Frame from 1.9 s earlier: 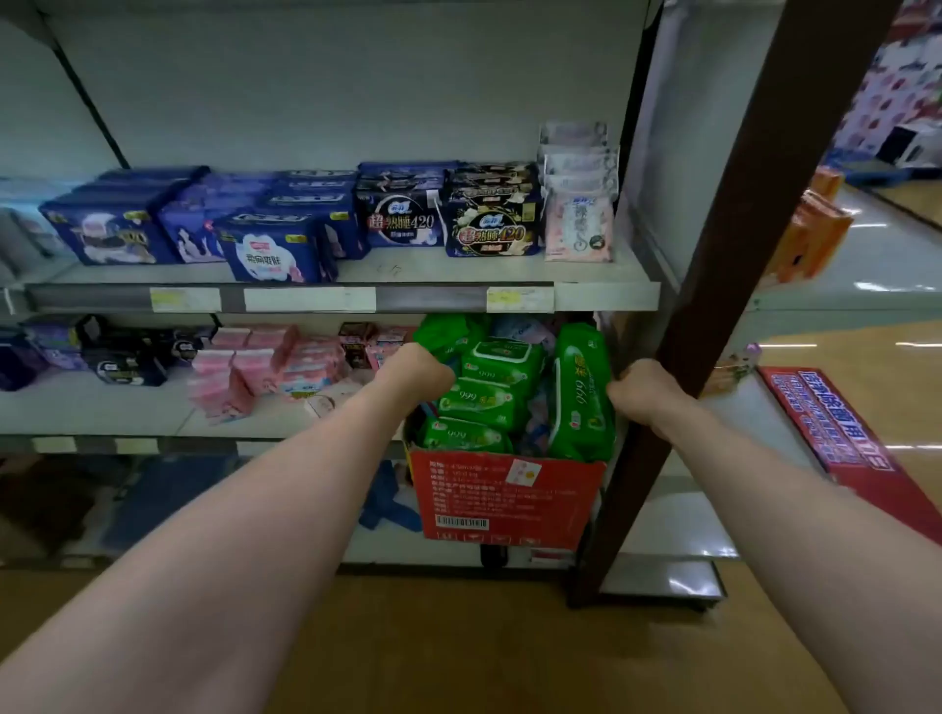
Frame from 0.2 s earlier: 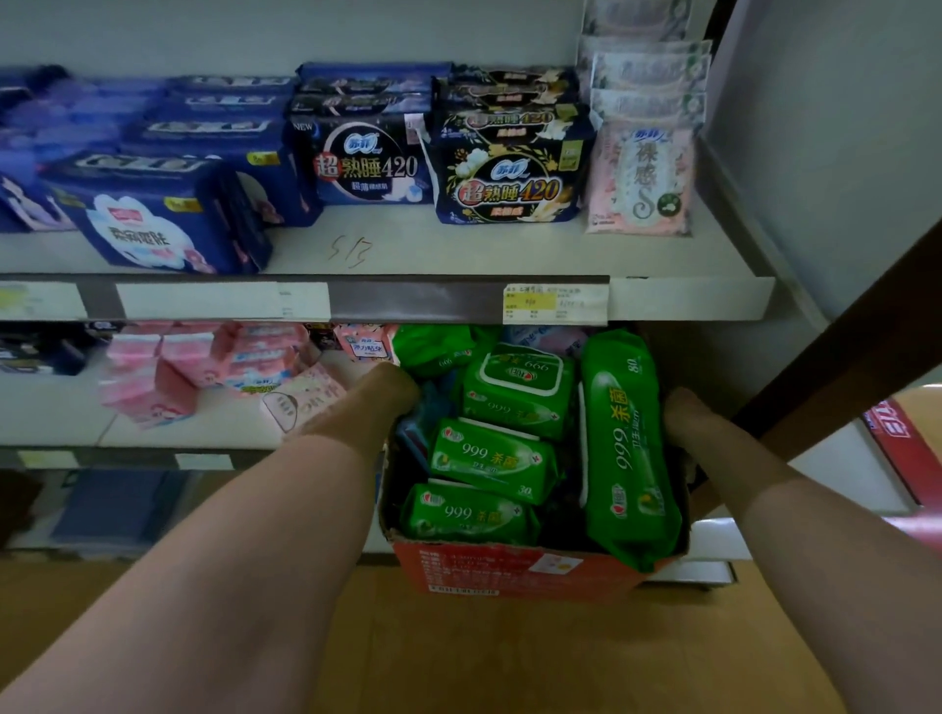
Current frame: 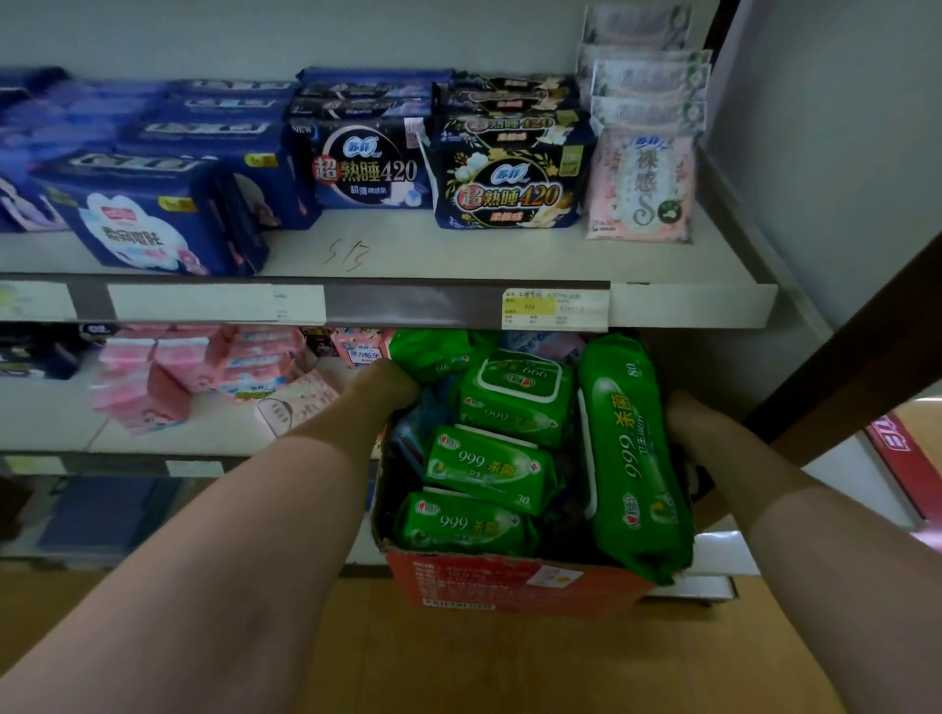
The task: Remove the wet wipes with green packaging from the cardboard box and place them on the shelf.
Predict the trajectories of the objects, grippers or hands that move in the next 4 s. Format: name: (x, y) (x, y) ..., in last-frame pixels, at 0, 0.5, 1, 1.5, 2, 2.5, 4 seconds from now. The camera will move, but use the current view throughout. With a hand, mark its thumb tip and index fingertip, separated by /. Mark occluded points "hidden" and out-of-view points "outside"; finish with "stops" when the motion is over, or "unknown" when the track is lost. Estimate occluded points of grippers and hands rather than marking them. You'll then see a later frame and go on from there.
red cardboard box: hidden (528, 488) (517, 524) (444, 661) outside outside hidden
large green wet wipes pack: hidden (439, 357) (409, 384) (275, 503) outside hidden hidden
large green wet wipes pack: hidden (632, 478) (633, 521) (589, 631) outside outside outside

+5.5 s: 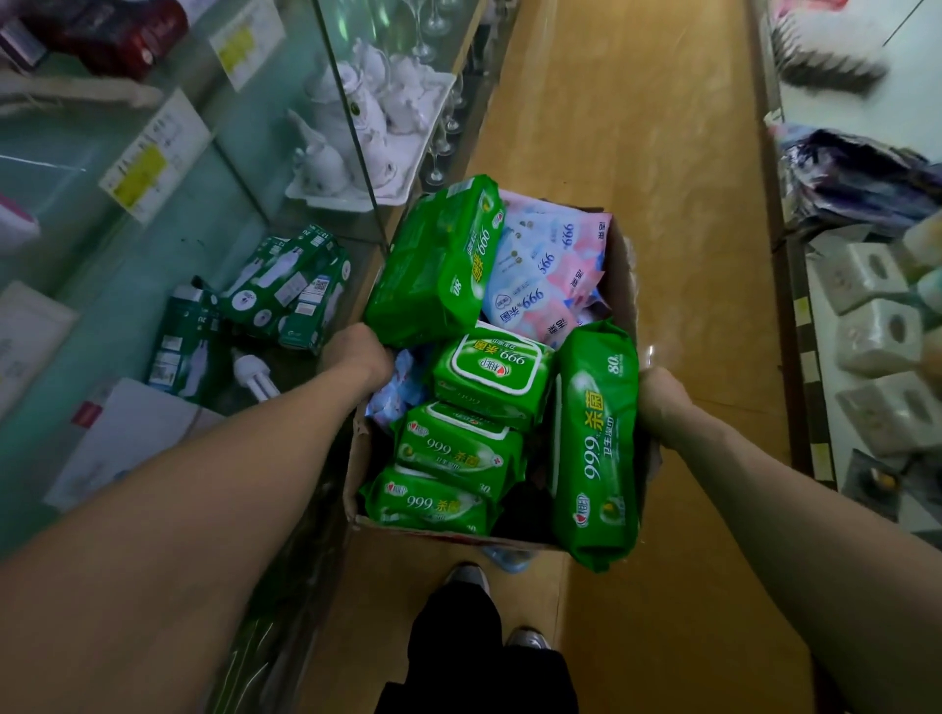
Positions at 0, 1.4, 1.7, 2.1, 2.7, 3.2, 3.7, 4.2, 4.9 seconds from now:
large green wet wipes pack: (437, 262) (432, 250) (432, 250) (432, 243) (438, 254) (465, 208) outside hidden hidden
left hand: (387, 350)/(364, 357) (538, 324)/(521, 318) (483, 275)/(461, 245) (428, 248)/(384, 234) (462, 232)/(407, 242) (507, 145)/(435, 181) outside/(700, 9) unknown
right hand: (639, 392)/(629, 405) (619, 379)/(632, 382) (586, 342)/(599, 333) (442, 278)/(484, 275) (431, 249)/(467, 280) (458, 197)/(480, 194) outside unknown

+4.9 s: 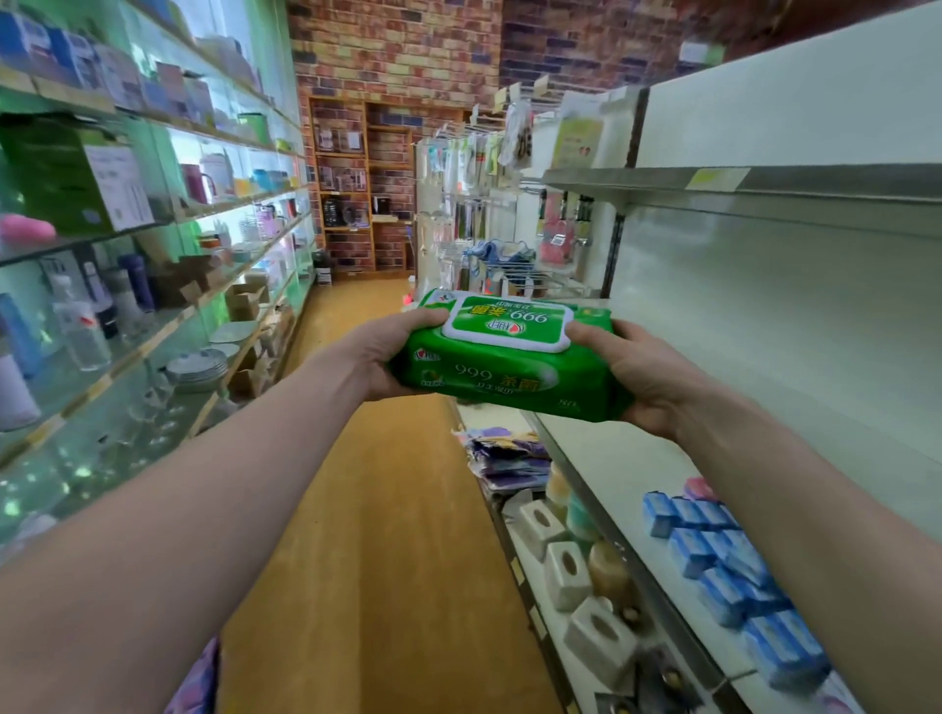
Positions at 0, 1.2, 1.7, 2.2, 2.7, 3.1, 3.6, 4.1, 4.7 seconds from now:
large green wet wipes pack: (508, 353) (792, 112) outside outside outside outside outside outside outside
left hand: (456, 323)/(454, 337) (720, 97)/(736, 107) outside outside outside outside outside outside outside
right hand: (556, 334)/(574, 327) (851, 98)/outside outside outside outside outside outside outside outside

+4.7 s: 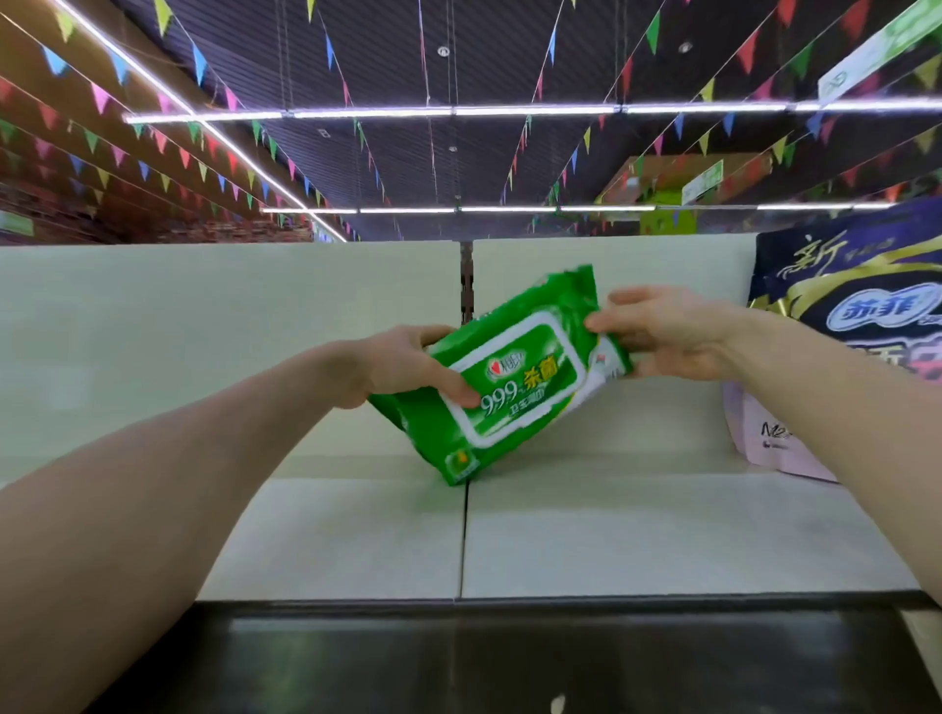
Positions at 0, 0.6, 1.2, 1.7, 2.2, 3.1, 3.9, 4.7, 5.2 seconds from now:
large green wet wipes pack: (508, 377) (523, 418) (513, 418) (514, 418) (513, 418) (535, 432) stops
left hand: (474, 404)/(483, 356) (495, 407)/(499, 358) (484, 415)/(494, 340) (487, 404)/(508, 343) (487, 425)/(499, 347) (441, 400)/(443, 352) unknown
right hand: (581, 327)/(592, 308) (553, 373)/(551, 321) (524, 404)/(522, 355) (523, 404)/(515, 347) (534, 412)/(516, 350) (468, 425)/(468, 381) unknown

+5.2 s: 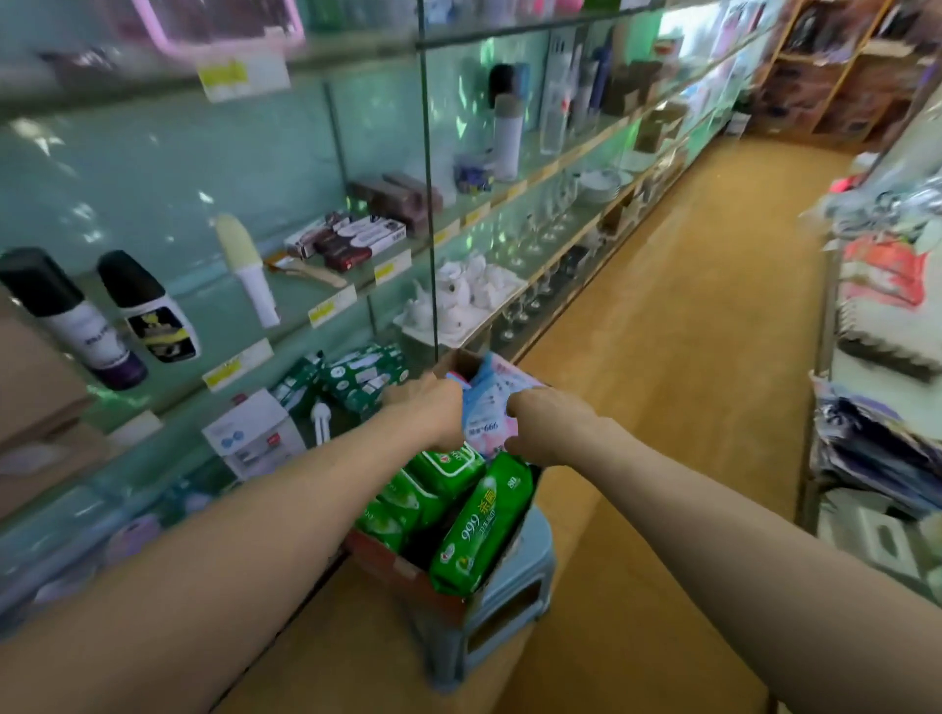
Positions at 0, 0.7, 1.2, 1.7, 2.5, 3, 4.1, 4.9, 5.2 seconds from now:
large green wet wipes pack: (483, 524) (483, 524) (491, 516) (502, 421) outside hidden hidden hidden hidden
left hand: (458, 429)/(450, 404) (505, 538)/(461, 498) (495, 549)/(461, 514) (502, 440)/(491, 397) outside unknown
right hand: (514, 434)/(517, 417) (501, 508)/(475, 474) (492, 504)/(474, 477) (530, 422)/(521, 376) outside unknown

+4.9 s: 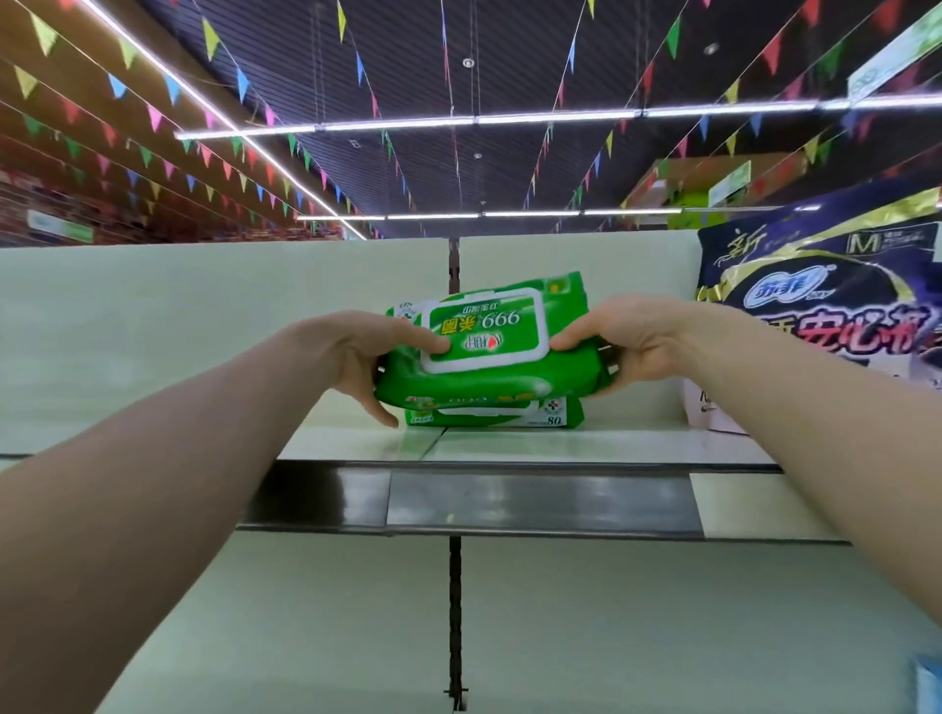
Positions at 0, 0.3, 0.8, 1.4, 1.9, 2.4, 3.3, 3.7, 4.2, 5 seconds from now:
large green wet wipes pack: (490, 343) (487, 368) (472, 316) (491, 295) (484, 380) stops
left hand: (450, 359)/(432, 358) (450, 383)/(430, 366) (433, 294)/(411, 268) (498, 312)/(508, 308) (475, 394)/(494, 352) (462, 330)/(412, 308) (402, 346)/(414, 325) (469, 398)/(463, 318) (450, 419)/(456, 321) (380, 378)/(373, 306)
right hand: (550, 355)/(547, 342) (550, 392)/(539, 372) (539, 320)/(541, 322) (506, 289)/(505, 295) (548, 385)/(560, 381) (544, 376)/(539, 334) (578, 334)/(556, 311) (498, 398)/(479, 319) (513, 413)/(482, 316) (418, 382)/(399, 327)

